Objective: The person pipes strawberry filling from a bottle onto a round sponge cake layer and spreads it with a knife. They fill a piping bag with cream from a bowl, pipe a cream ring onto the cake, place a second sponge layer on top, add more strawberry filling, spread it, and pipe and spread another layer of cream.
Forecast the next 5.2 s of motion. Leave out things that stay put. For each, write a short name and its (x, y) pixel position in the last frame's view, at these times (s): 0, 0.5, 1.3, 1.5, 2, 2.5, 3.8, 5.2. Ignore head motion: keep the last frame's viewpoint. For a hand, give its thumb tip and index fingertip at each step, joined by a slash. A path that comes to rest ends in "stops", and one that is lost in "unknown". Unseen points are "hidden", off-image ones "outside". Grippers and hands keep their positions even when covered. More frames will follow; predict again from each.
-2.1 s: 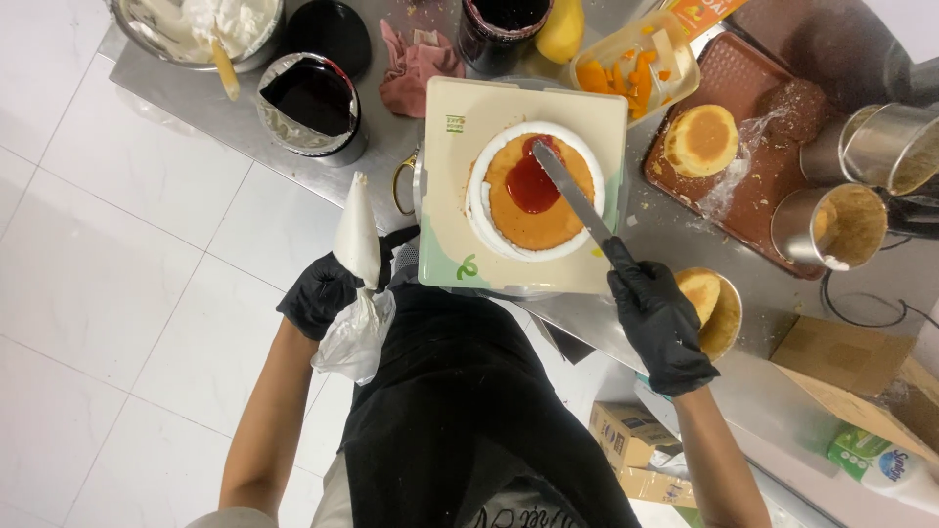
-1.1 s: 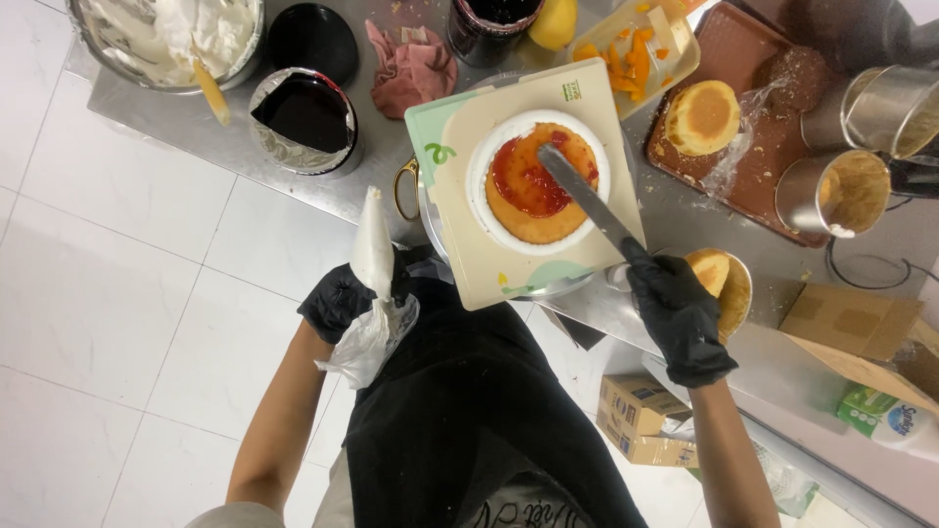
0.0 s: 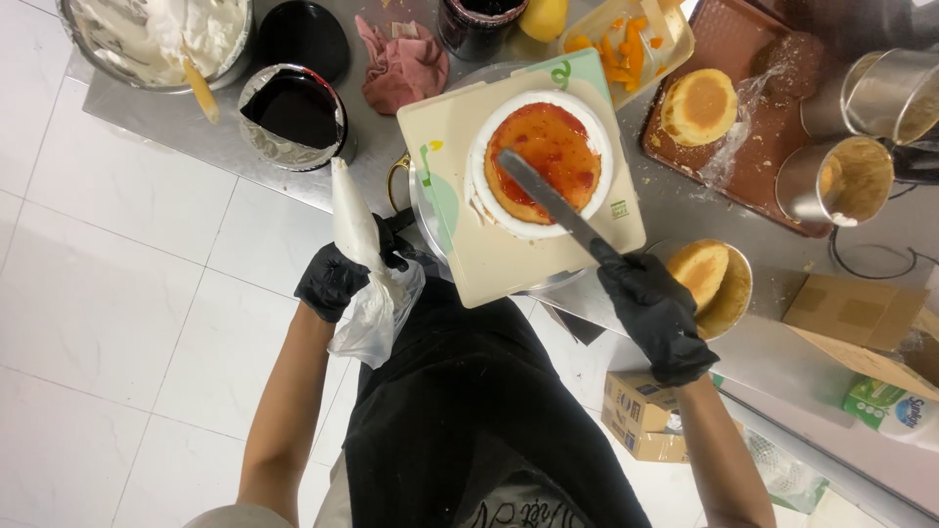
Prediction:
long metal spatula with wooden handle: (584, 235) (601, 207) (634, 249) (600, 259) (611, 279) (635, 281) (622, 270) (690, 394)
clear piping bag of white cream: (368, 267) (363, 266) (364, 265) (367, 280) (356, 276) (354, 270) (352, 268) (340, 259)
round layered sponge cake with filling and cream: (541, 163) (551, 169) (555, 169) (551, 172) (550, 183) (545, 181) (539, 175) (519, 187)
left hand: (394, 227)/(410, 227) (384, 234)/(404, 249) (391, 262)/(394, 259) (393, 267)/(394, 261) (378, 259)/(383, 255) (372, 242)/(377, 245) (384, 251)/(405, 223) (364, 213)/(375, 227)
right hand: (605, 276)/(612, 261) (617, 256)/(617, 237) (633, 288)/(636, 265) (612, 292)/(619, 273) (619, 311)/(626, 291) (637, 310)/(655, 297) (634, 318)/(630, 277) (654, 411)/(663, 384)

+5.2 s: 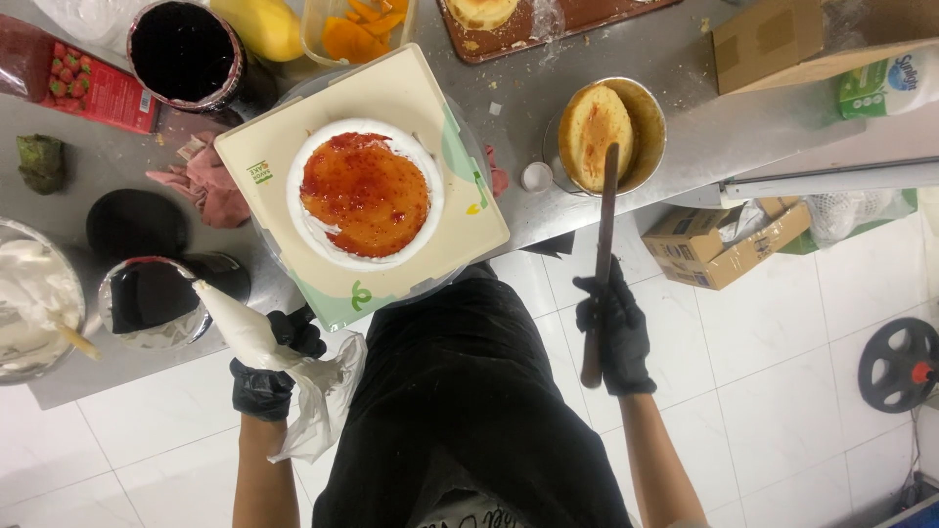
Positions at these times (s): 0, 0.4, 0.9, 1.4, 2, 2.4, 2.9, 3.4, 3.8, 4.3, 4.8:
long metal spatula with wooden handle: (603, 264) (588, 276) (627, 52) (398, 115) stops
clear piping bag of white cream: (291, 364) (300, 362) (296, 400) (314, 439) (521, 209) (420, 123) (436, 65) (446, 76) (462, 162) (500, 65) (507, 21)
left hand: (278, 314)/(298, 316) (289, 319)/(311, 315) (328, 376)/(305, 317) (333, 382)/(315, 327) (475, 260)/(492, 228) (239, 342)/(224, 314) (287, 298)/(310, 269) (277, 295)/(307, 270) (278, 298)/(316, 277) (282, 296)/(326, 278) (285, 296)/(328, 276)
right hand: (609, 289)/(607, 256) (591, 291)/(572, 283) (649, 86)/(645, 56) (466, 145)/(443, 69) (520, 209)/(482, 207) (387, 109)/(366, 98) (390, 104)/(379, 91) (404, 103)/(397, 105) (402, 106)/(401, 121) (437, 64)/(440, 52) (438, 80)/(436, 63)

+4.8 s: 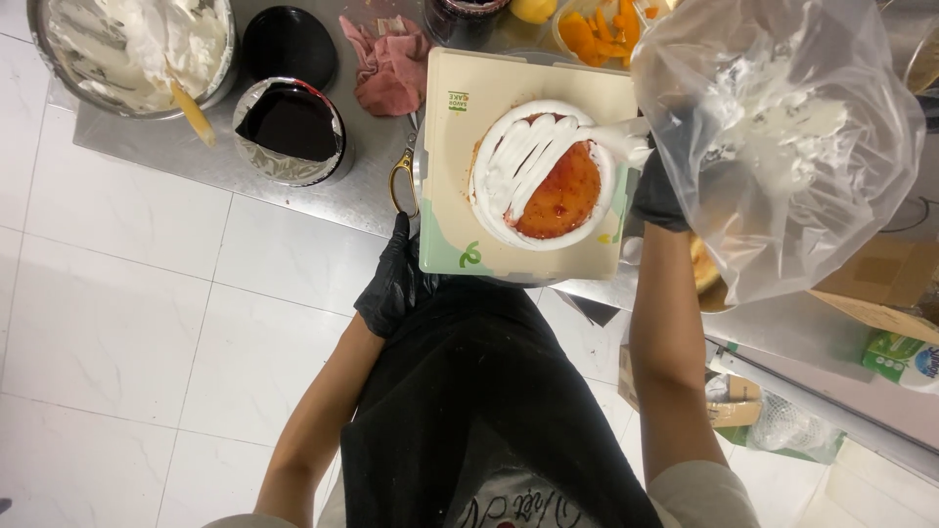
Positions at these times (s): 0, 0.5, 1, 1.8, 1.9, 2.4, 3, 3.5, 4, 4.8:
clear piping bag of white cream: (748, 139) (739, 172) (728, 230) (711, 200) (689, 194) (675, 196) (712, 167) (829, 191) (783, 219) (780, 142)
left hand: (400, 215)/(442, 223) (404, 204)/(446, 215) (394, 198)/(439, 209) (428, 233)/(450, 234) (429, 232)/(450, 233) (428, 231)/(447, 232) (423, 229)/(448, 230) (394, 215)/(446, 220) (366, 208)/(426, 209) (393, 226)/(445, 229)
right hand: (651, 138)/(660, 125) (646, 152)/(649, 148) (701, 166)/(681, 167) (608, 216)/(594, 230) (602, 217)/(595, 196) (615, 220)/(615, 198) (628, 216)/(643, 194) (779, 194)/(764, 176) (667, 170)/(624, 198) (677, 127)/(639, 146)

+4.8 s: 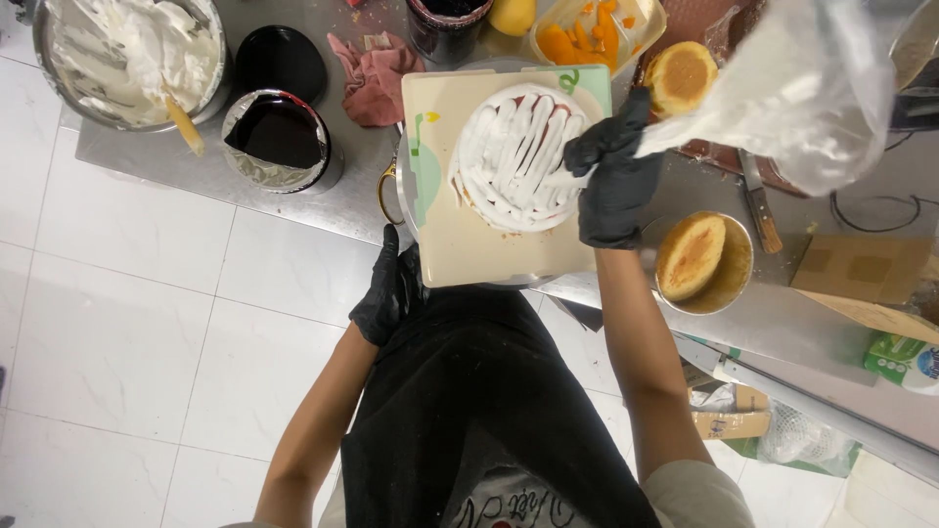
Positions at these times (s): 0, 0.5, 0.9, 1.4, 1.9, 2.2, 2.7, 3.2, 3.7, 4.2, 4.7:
long metal spatula with wooden handle: (753, 179) (753, 179) (753, 179) (753, 179) (753, 179) (757, 159) (772, 196) (600, 221) (581, 220) (559, 192) (562, 173)
clear piping bag of white cream: (734, 110) (751, 77) (738, 40) (825, 12) (733, 38) stops
round layered sponge cake with filling and cream: (527, 158) (533, 160) (540, 160) (528, 155) (532, 152) (532, 152) (532, 152) (524, 156) (516, 152) (514, 153) (514, 144)
square beige and green plastic cake board: (511, 173) (507, 170) (511, 169) (507, 157) (514, 152) (514, 152) (514, 152) (514, 151) (508, 156) stops
left hand: (387, 226)/(439, 229) (378, 227)/(431, 233) (362, 207)/(429, 208) (369, 224)/(423, 221) (334, 232)/(390, 219) (390, 227)/(432, 225) (382, 211)/(435, 218) (368, 208)/(427, 215) (365, 199)/(431, 199) (358, 195)/(417, 199) (352, 188)/(420, 192)
right hand: (648, 112)/(614, 133) (631, 67)/(655, 27) (628, 58)/(642, 16) (763, 74)/(790, 59) (731, 90)/(735, 77) (723, 209)/(748, 182) (746, 257)/(743, 223) (609, 274)/(597, 233) (603, 273)/(595, 234) (587, 240)/(582, 209) (590, 223)/(596, 211)

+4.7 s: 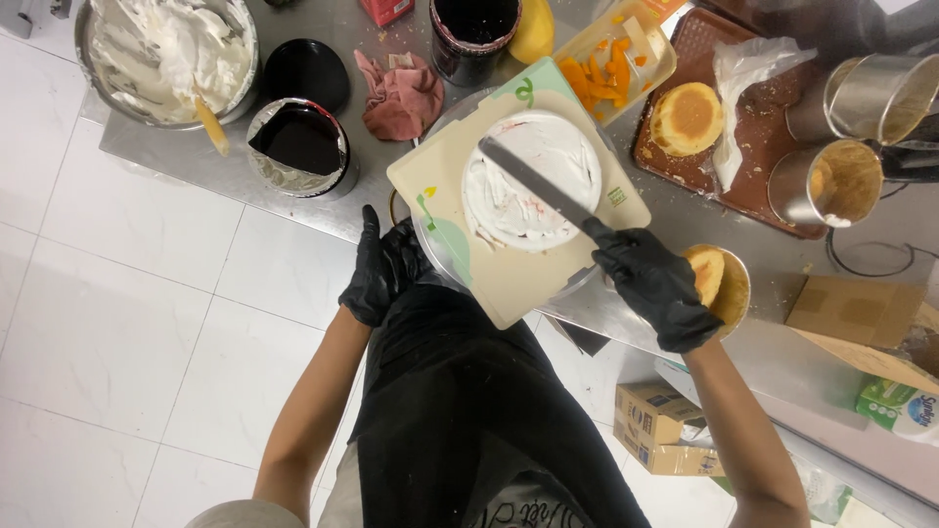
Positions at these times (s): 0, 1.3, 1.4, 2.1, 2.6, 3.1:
long metal spatula with wooden handle: (580, 217) (586, 233) (580, 249) (630, 243) (625, 246) (637, 282)
left hand: (369, 208)/(434, 214) (355, 200)/(419, 198) (345, 200)/(404, 191) (374, 224)/(426, 225) (367, 214)/(426, 215) (372, 216)/(416, 221)
right hand: (598, 260)/(604, 248) (597, 280)/(593, 257) (598, 294)/(594, 269) (641, 279)/(645, 262) (636, 268)/(658, 273) (638, 326)/(643, 304)

